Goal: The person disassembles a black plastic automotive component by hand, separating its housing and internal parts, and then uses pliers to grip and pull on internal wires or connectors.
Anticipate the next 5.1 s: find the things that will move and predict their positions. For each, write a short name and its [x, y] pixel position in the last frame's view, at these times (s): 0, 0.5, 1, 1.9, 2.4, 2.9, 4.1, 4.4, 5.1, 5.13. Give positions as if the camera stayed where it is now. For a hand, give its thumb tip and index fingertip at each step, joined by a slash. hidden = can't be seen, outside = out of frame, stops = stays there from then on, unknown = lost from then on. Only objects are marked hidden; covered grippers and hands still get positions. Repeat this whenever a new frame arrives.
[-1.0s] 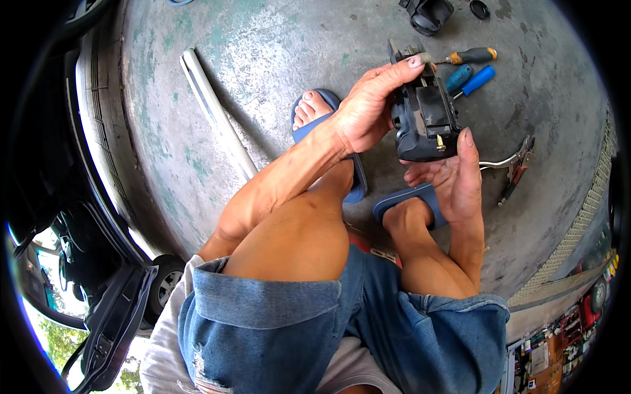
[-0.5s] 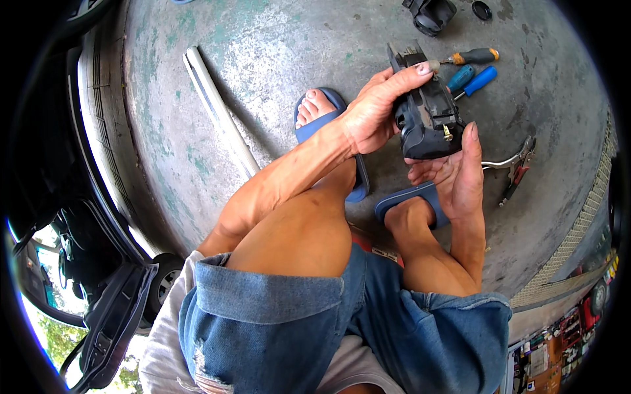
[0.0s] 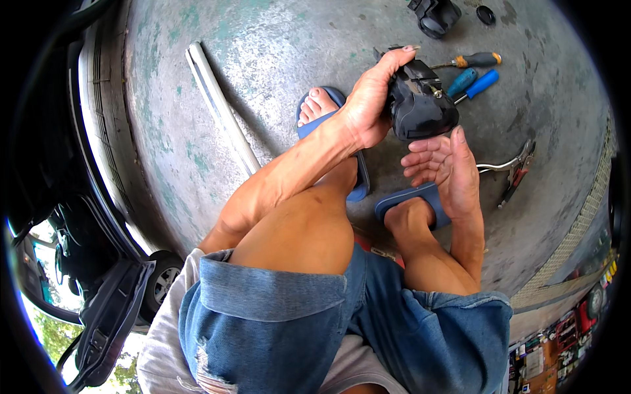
left hand: [406, 49]/[419, 72] [400, 48]/[412, 68] [402, 51]/[409, 69] [432, 66]/[421, 61] [439, 75]/[430, 73] [437, 75]/[427, 75] [420, 57]/[421, 68] [420, 58]/[421, 70] [413, 53]/[414, 69] [410, 51]/[412, 67]
right hand: [464, 126]/[414, 146] [448, 134]/[419, 142] [440, 137]/[421, 139] [442, 133]/[468, 104] [439, 130]/[463, 103] [440, 125]/[463, 102] [440, 134]/[474, 104] [439, 132]/[472, 103] stops

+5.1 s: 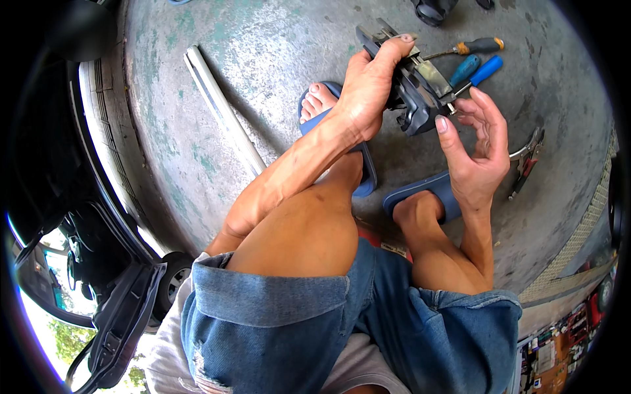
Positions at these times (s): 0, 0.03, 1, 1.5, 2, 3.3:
black plastic automotive latch component: [415, 85] [415, 83] [350, 19] [348, 21] [337, 21] [337, 21]
left hand: [408, 41]/[412, 57] [404, 39]/[409, 56] [374, 28]/outside [374, 35]/[339, 1] [364, 47]/[313, 1] [293, 51]/[277, 40]
right hand: [442, 120]/[472, 90] [442, 121]/[471, 90] [435, 128]/[446, 105] [435, 130]/[444, 109] [457, 132]/[466, 114] [483, 85]/[475, 47]

